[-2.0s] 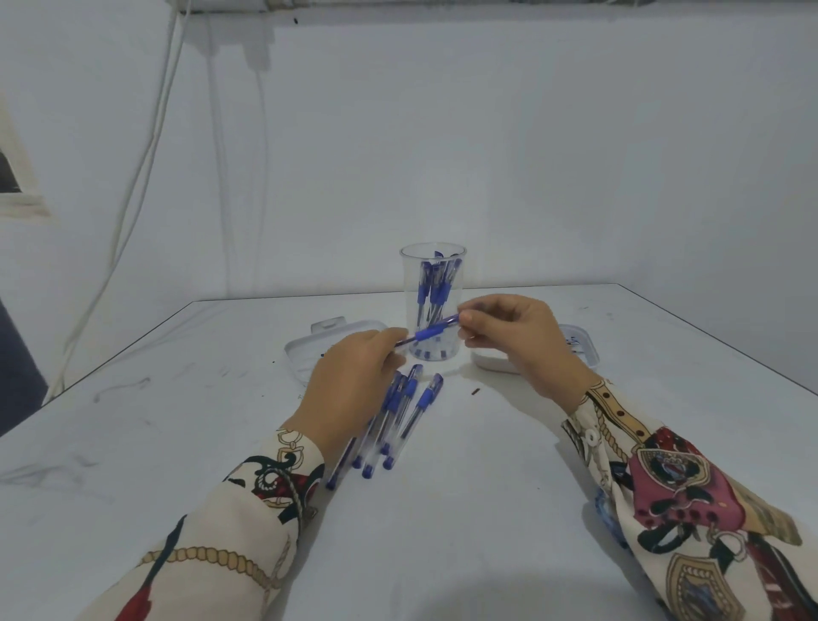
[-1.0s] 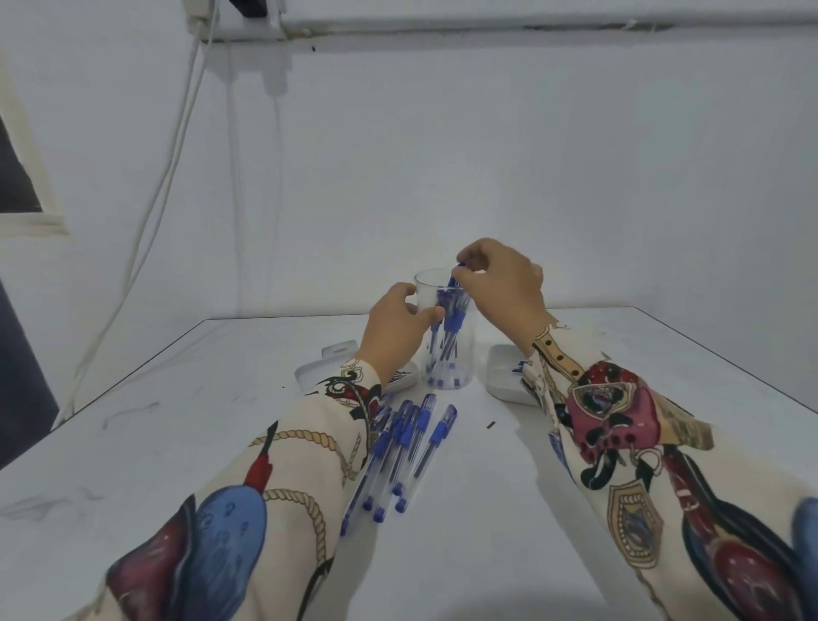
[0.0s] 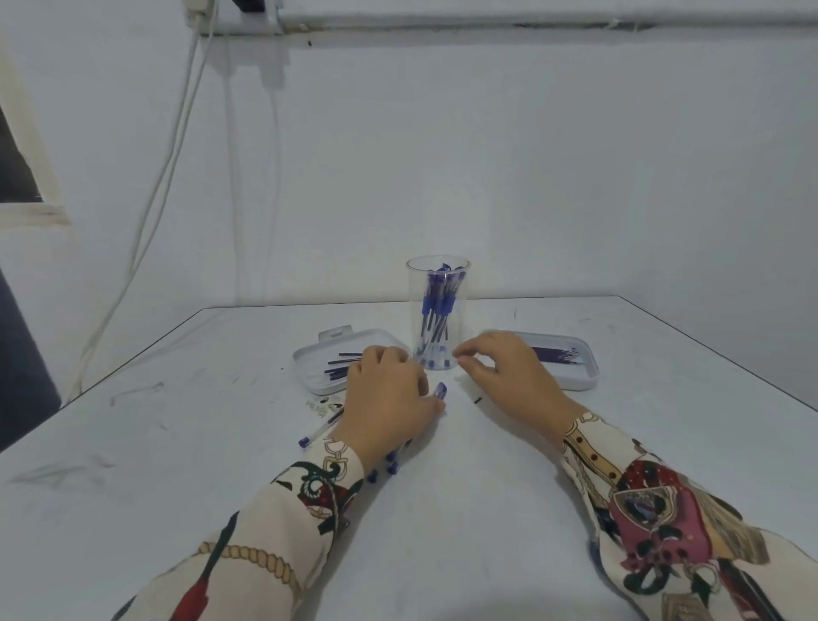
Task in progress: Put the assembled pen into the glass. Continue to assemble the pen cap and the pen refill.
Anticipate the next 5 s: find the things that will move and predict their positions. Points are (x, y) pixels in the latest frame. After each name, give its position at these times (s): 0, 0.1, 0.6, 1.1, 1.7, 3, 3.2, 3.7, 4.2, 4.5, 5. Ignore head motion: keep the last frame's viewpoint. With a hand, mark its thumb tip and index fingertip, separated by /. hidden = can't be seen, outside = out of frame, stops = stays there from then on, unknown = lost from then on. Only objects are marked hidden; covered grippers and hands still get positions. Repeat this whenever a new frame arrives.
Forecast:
clear pen with blue grip: (415, 429) (416, 430) (415, 412) (403, 389) (398, 389) (384, 381) stops
clear pen cap with blue clip: (438, 393) (438, 394) (455, 391) (447, 378) (453, 383) (456, 392) stops
left hand: (445, 394)/(428, 387) (447, 401)/(427, 394) (456, 389)/(436, 390) (438, 377)/(435, 371) (445, 383)/(438, 382) (425, 376)/(432, 371) stops
right hand: (462, 352)/(451, 352) (461, 367)/(448, 365) (455, 388)/(442, 380) (452, 377)/(442, 371) (449, 386)/(441, 379) (445, 368)/(465, 398) (440, 377)/(444, 391) (440, 383)/(443, 386) (440, 385)/(437, 378) stops

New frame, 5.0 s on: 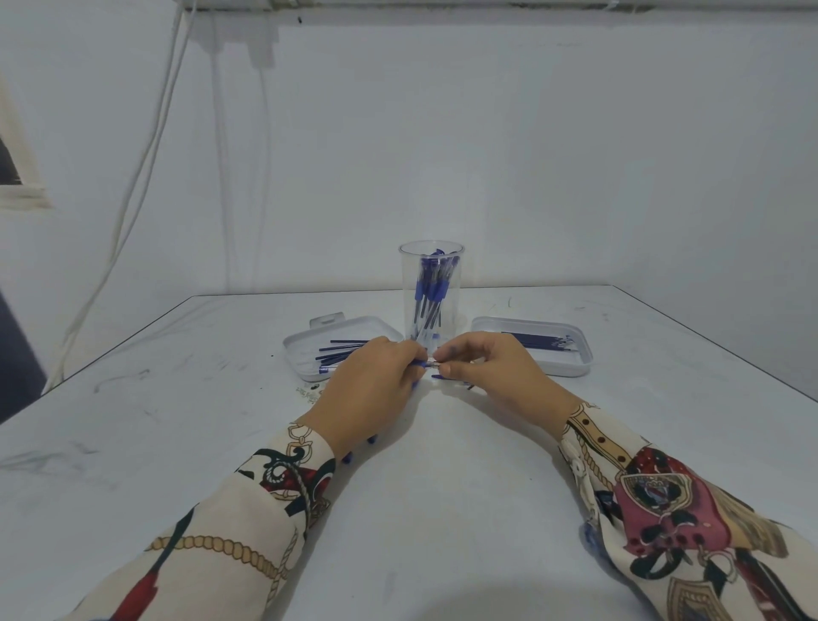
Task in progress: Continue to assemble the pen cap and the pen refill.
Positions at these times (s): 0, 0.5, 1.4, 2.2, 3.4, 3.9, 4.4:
clear pen with blue grip: (376, 365) (367, 364) (366, 365) (370, 362) (303, 327) (286, 313) (286, 313)
small silver pen tip cone: (437, 364) (450, 354) (450, 386) stops
thin blue ink refill: hidden (427, 359) (425, 360) (430, 363) (436, 338) (361, 339) (347, 342)
left hand: (418, 359)/(425, 354) (409, 351)/(417, 347) (405, 354)/(415, 345) (411, 361)/(419, 357) (336, 322)/(349, 318) (321, 310)/(334, 307) (320, 311)/(334, 306)
right hand: (438, 370)/(434, 358) (453, 353)/(447, 348) (448, 384)/(438, 378) (440, 366)/(434, 360) (465, 332)/(459, 335) (396, 323)/(381, 327) (391, 327)/(376, 326)

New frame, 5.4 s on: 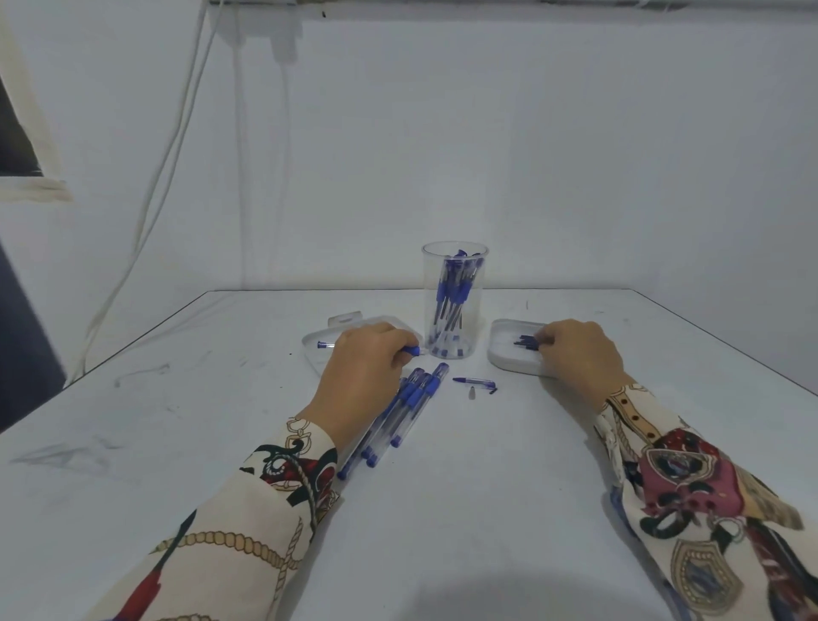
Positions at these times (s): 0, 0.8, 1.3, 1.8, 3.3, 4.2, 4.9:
clear pen with blue grip: (368, 347) (369, 349) (370, 350) (371, 353) (378, 358) (378, 357) (391, 364)
thin blue ink refill: hidden (547, 352) (547, 361) (519, 334) (489, 345) (450, 354) (447, 363)
left hand: (406, 344)/(416, 338) (406, 345)/(417, 338) (406, 347)/(417, 341) (407, 342)/(418, 336) (416, 345)/(423, 336) (415, 348)/(424, 340) (432, 358)/(441, 348)
right hand: (552, 342)/(534, 340) (558, 350)/(546, 355) (551, 350)/(539, 354) (504, 324)/(497, 330) (466, 337)/(457, 340) (489, 356)/(485, 351) (464, 352)/(457, 351)

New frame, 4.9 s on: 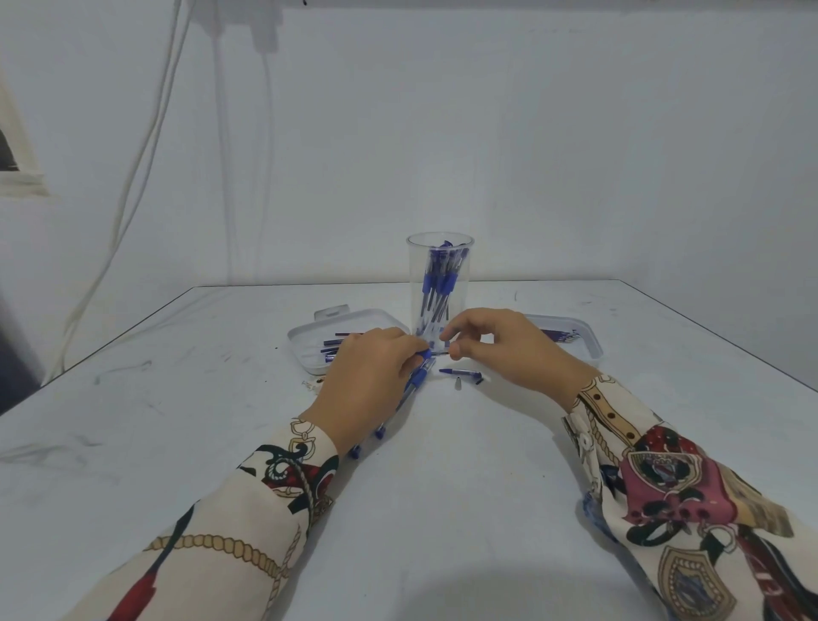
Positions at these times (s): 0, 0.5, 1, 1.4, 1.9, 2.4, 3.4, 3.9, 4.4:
small silver pen tip cone: (458, 384) (458, 379) (459, 348) (444, 350) stops
right hand: (449, 342)/(441, 341) (456, 362)/(452, 360) (454, 343)/(455, 339) (447, 352)/(449, 347) (443, 347)/(440, 347) (438, 331)/(443, 361) (437, 342)/(442, 356) (437, 331)/(441, 357) (438, 350)/(441, 360)

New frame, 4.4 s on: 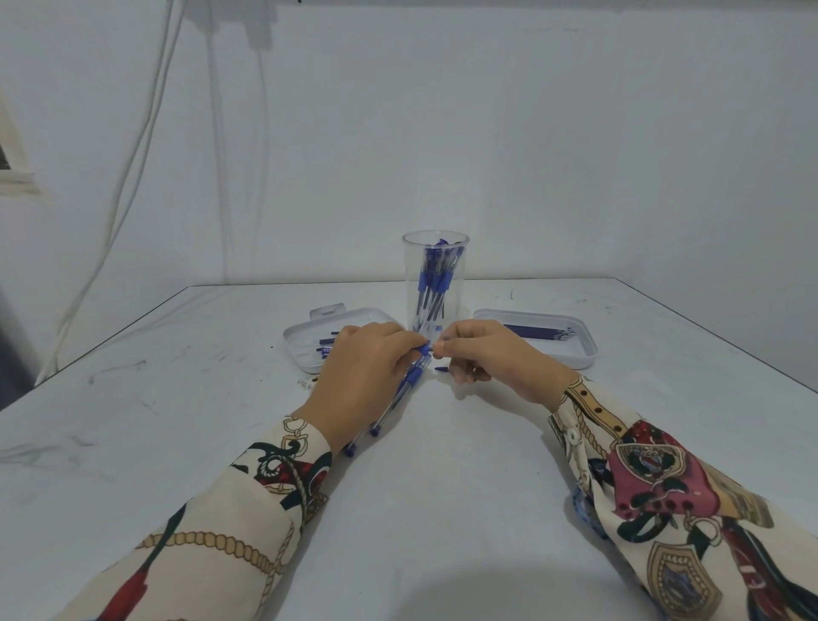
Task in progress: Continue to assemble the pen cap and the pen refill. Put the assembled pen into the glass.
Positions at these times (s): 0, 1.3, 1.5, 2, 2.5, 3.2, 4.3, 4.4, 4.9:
clear pen with blue grip: (374, 352) (370, 355) (375, 357) (378, 365) (377, 365) (422, 318) (432, 285) (433, 287) hidden
clear pen cap with blue clip: (456, 371) (441, 360) (440, 359) (444, 361) (447, 364) (465, 296) (435, 240) (434, 244) hidden
left hand: (414, 351)/(423, 342) (408, 348)/(418, 341) (413, 351)/(423, 346) (445, 362)/(442, 351) (442, 357)/(431, 369) (405, 325)/(406, 303) (445, 290)/(410, 255) (445, 290)/(410, 256) (418, 327)/(402, 312)
right hand: (433, 348)/(437, 358) (452, 353)/(441, 355) (446, 353)/(438, 354) (442, 356)/(442, 360) (443, 358)/(441, 360) (481, 285)/(473, 284) (439, 217)/(432, 228) (436, 216)/(438, 244) (468, 276)/(459, 288)

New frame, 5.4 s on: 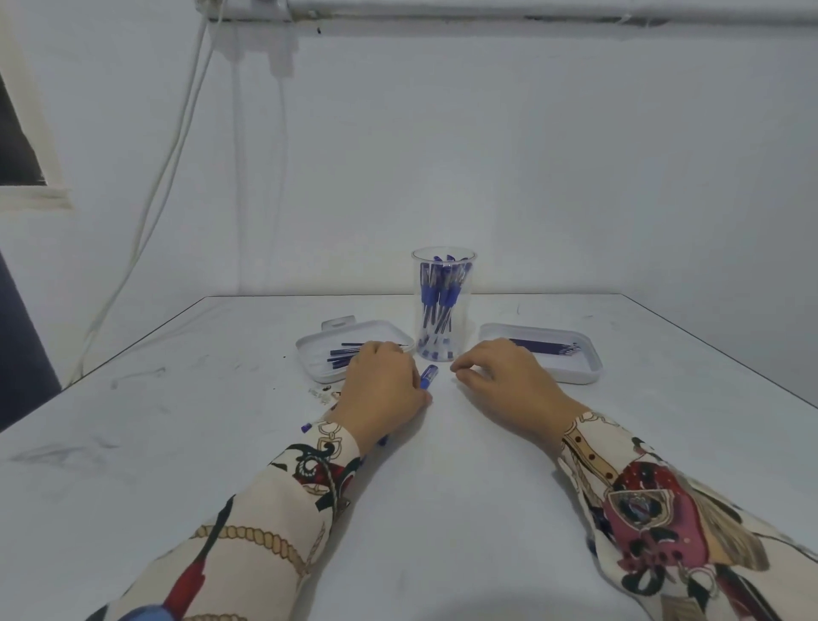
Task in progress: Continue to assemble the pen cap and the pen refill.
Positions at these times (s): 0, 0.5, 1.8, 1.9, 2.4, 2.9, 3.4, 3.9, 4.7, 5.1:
clear pen with blue grip: (409, 405) (409, 400) (392, 371) (391, 371) (381, 367) (370, 368) (380, 366) stops
clear pen cap with blue clip: (428, 376) (436, 378) (449, 367) (449, 364) (452, 363) (454, 375) stops
left hand: (434, 387)/(419, 381) (431, 376)/(412, 375) (442, 359)/(433, 364) (442, 359)/(433, 364) (448, 364)/(440, 358) (418, 353)/(421, 345) (424, 363)/(434, 358) (434, 363)/(432, 360) stops
right hand: (461, 364)/(448, 366) (464, 366)/(452, 362) (444, 375)/(441, 363) (445, 373)/(442, 362) (449, 371)/(445, 362) (464, 375)/(463, 370) (457, 356)/(454, 364) (441, 365)/(439, 378) (445, 357)/(442, 370) (445, 354)/(441, 370)

